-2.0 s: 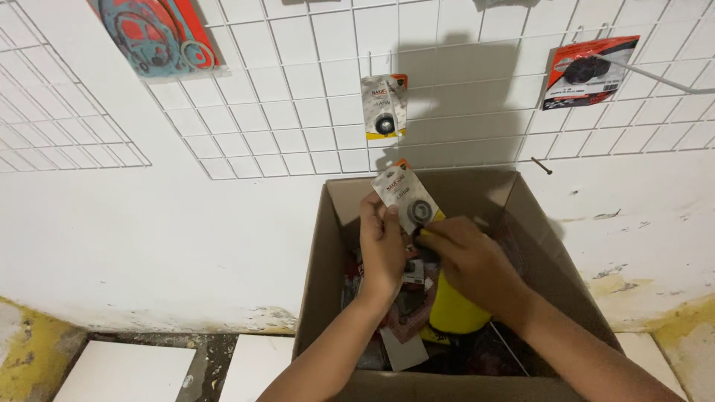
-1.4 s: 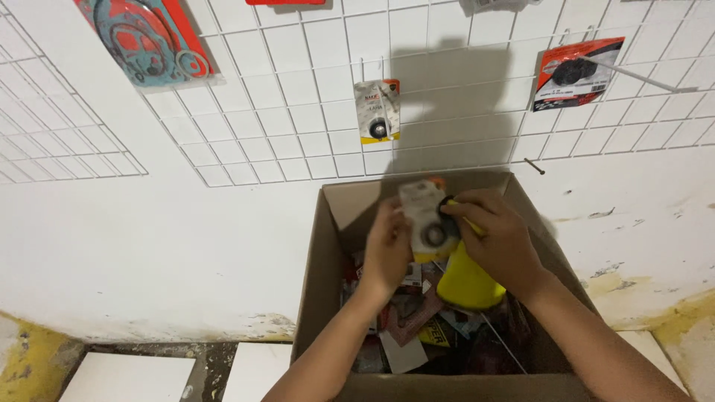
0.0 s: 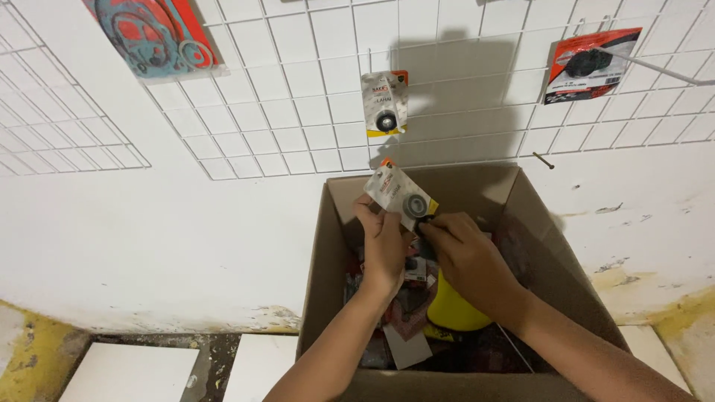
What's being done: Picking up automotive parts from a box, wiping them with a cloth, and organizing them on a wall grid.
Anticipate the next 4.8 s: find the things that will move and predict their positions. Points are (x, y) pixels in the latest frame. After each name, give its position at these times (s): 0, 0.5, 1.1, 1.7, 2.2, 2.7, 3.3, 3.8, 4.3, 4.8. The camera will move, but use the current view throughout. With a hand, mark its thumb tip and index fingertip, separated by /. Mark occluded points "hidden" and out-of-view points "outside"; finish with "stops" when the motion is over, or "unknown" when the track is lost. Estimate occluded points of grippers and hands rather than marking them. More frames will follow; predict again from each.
white and yellow bearing pack: (402, 197) (418, 201) (397, 208) (427, 206) (435, 229) (402, 208) (399, 205) (418, 217) (443, 244) (394, 228)
yellow and grey cloth: (456, 301) (438, 305) (466, 254) (473, 224) (459, 274) (457, 285) (440, 293) (451, 279) (472, 263) (459, 282)
left hand: (395, 211)/(385, 189) (401, 184)/(391, 177) (369, 188)/(368, 181) (413, 198)/(405, 194) (418, 198)/(413, 194) (370, 189)/(373, 181) (377, 191)/(363, 182) (399, 190)/(381, 183) (436, 225)/(434, 198) (377, 185)/(389, 190)
right hand: (437, 238)/(421, 231) (423, 238)/(412, 222) (470, 208)/(456, 189) (408, 243)/(407, 224) (447, 209)/(435, 196) (447, 228)/(433, 216) (450, 247)/(424, 235) (446, 217)/(432, 203) (461, 216)/(434, 197) (451, 219)/(442, 207)

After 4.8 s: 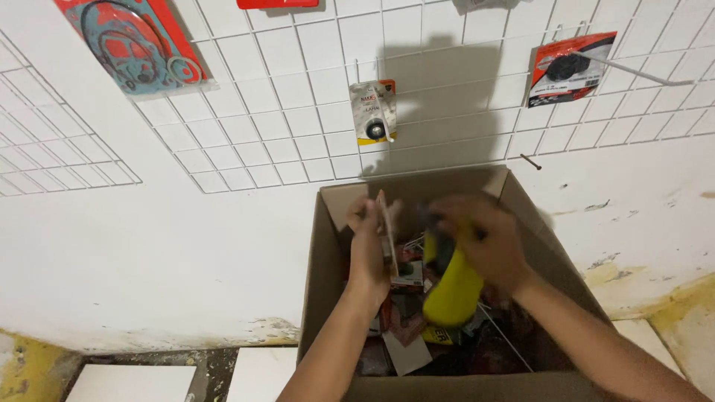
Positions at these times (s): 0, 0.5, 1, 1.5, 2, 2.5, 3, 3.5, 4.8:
white and yellow bearing pack: (388, 234) (410, 250) (407, 237) (391, 231) (412, 238) (412, 240) (397, 223) (418, 209) (403, 169)
yellow and grey cloth: (454, 285) (441, 308) (435, 312) (432, 315) (438, 303) stops
left hand: (369, 193)/(382, 197) (391, 197)/(430, 206) (368, 197)/(395, 205) (338, 199)/(396, 191) (373, 189)/(406, 198) (384, 198)/(406, 210) (373, 202)/(385, 199) (397, 204)/(391, 192) (371, 160)/(374, 159)
right hand: (442, 224)/(434, 212) (415, 254)/(404, 245) (404, 260)/(393, 242) (413, 274)/(401, 257) (420, 236)/(416, 222) (421, 248)/(414, 238) (441, 221)/(428, 217) (441, 215)/(444, 206) (417, 163)/(427, 158)

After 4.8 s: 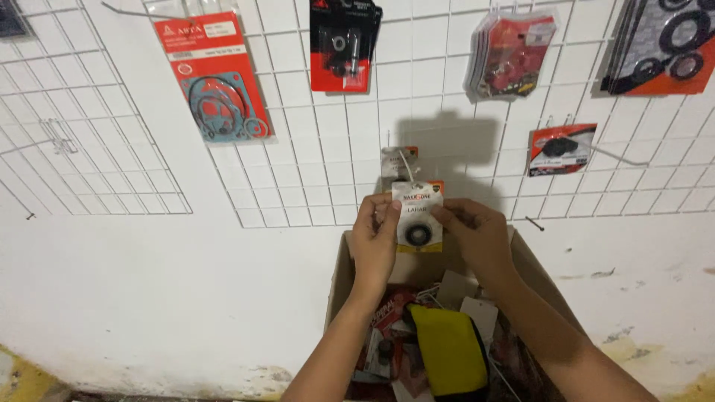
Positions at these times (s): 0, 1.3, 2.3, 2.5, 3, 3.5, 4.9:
white and yellow bearing pack: (418, 217) (407, 194) (401, 178) (400, 176) (403, 167) stops
yellow and grey cloth: (450, 349) (450, 349) (450, 349) (450, 349) (457, 351) (454, 293) (508, 318)
left hand: (395, 203)/(397, 203) (390, 184)/(388, 183) (386, 170)/(385, 170) (384, 172)/(378, 173) (396, 234)/(389, 229) (406, 307)/(409, 301) (447, 343)/(441, 334)
right hand: (431, 209)/(439, 207) (425, 183)/(429, 180) (417, 171)/(422, 169) (421, 177)/(424, 175) (459, 347)/(443, 326) (454, 265)/(468, 267) (486, 305)/(496, 311)

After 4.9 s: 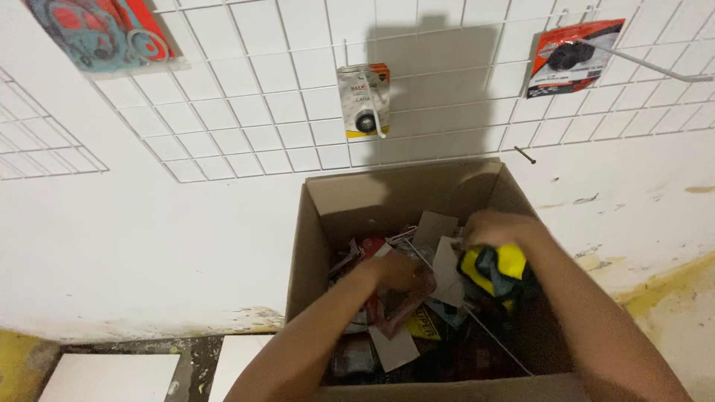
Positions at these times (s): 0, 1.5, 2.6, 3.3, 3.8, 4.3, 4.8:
yellow and grey cloth: (494, 271) (458, 193) (496, 173) (459, 175) (446, 193) (456, 181) (456, 180)
clear parts pack with black and red card: hidden (398, 208) (406, 196) (401, 190) (414, 192) (409, 186) (416, 178)
left hand: (426, 292)/(420, 280) (389, 196)/(394, 173) (391, 186)/(390, 173) (385, 179)/(376, 190) (404, 183)/(401, 173) (394, 174)/(390, 169) (432, 199)/(414, 179)
right hand: (468, 250)/(479, 255) (412, 195)/(398, 191) (435, 171)/(418, 170) (460, 147)/(465, 133) (438, 164)/(448, 145) (455, 135)/(487, 131) (459, 148)/(473, 148)

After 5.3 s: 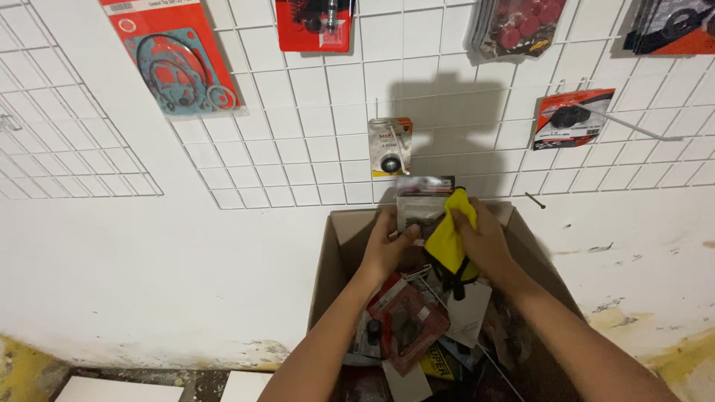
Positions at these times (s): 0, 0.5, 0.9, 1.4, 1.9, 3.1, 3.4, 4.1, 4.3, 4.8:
yellow and grey cloth: (451, 237) (447, 236) (457, 225) (462, 230) (497, 250) (489, 244) (466, 252) (467, 259) (460, 261) (447, 258)
clear parts pack with black and red card: (422, 212) (419, 212) (416, 211) (429, 229) hidden hidden hidden hidden hidden hidden
grey blister pack with dark metal part: hidden hidden hidden hidden hidden hidden hidden (437, 307) (435, 298) (418, 247)
left hand: (421, 226)/(405, 205) (422, 224)/(399, 207) (418, 221)/(399, 210) (422, 240)/(412, 221) (399, 276)/(387, 259) (472, 301)/(460, 294) (458, 294)/(454, 281) (414, 318)/(406, 308) (416, 294)/(416, 281) (431, 219)/(415, 216)
right hand: (452, 209)/(459, 204) (445, 207)/(456, 201) (462, 209)/(472, 197) (448, 224)/(435, 221) (462, 244)/(460, 240) (461, 232)/(455, 229) (461, 230)/(455, 218) (456, 237)/(450, 225) (448, 240)/(446, 228) (436, 245)/(437, 232)

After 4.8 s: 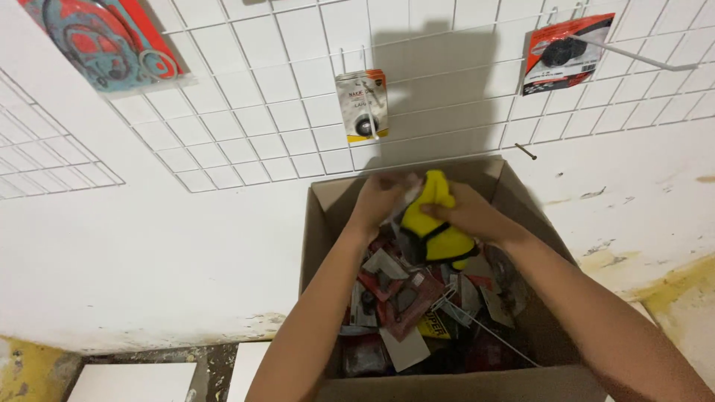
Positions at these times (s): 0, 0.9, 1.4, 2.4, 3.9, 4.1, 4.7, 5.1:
yellow and grey cloth: (436, 223) (428, 192) (426, 196) (458, 193) (411, 208) (418, 193) (415, 204) (404, 232)
grey blister pack with dark metal part: (404, 214) (406, 222) (409, 226) (399, 224) (391, 242) (392, 236) (384, 216) (357, 208)
left hand: (416, 183)/(400, 180) (402, 203)/(395, 190) (396, 196)/(388, 187) (371, 189)/(371, 193) (368, 183)/(381, 193) (379, 176)/(383, 189) (345, 182)/(381, 182) (316, 183)/(364, 175)
right hand: (422, 211)/(424, 196) (436, 186)/(432, 161) (420, 197)/(412, 187) (455, 170)/(464, 158) (399, 223)/(379, 218) (409, 206)/(394, 204) (411, 218)/(404, 209) (398, 243)/(394, 228)

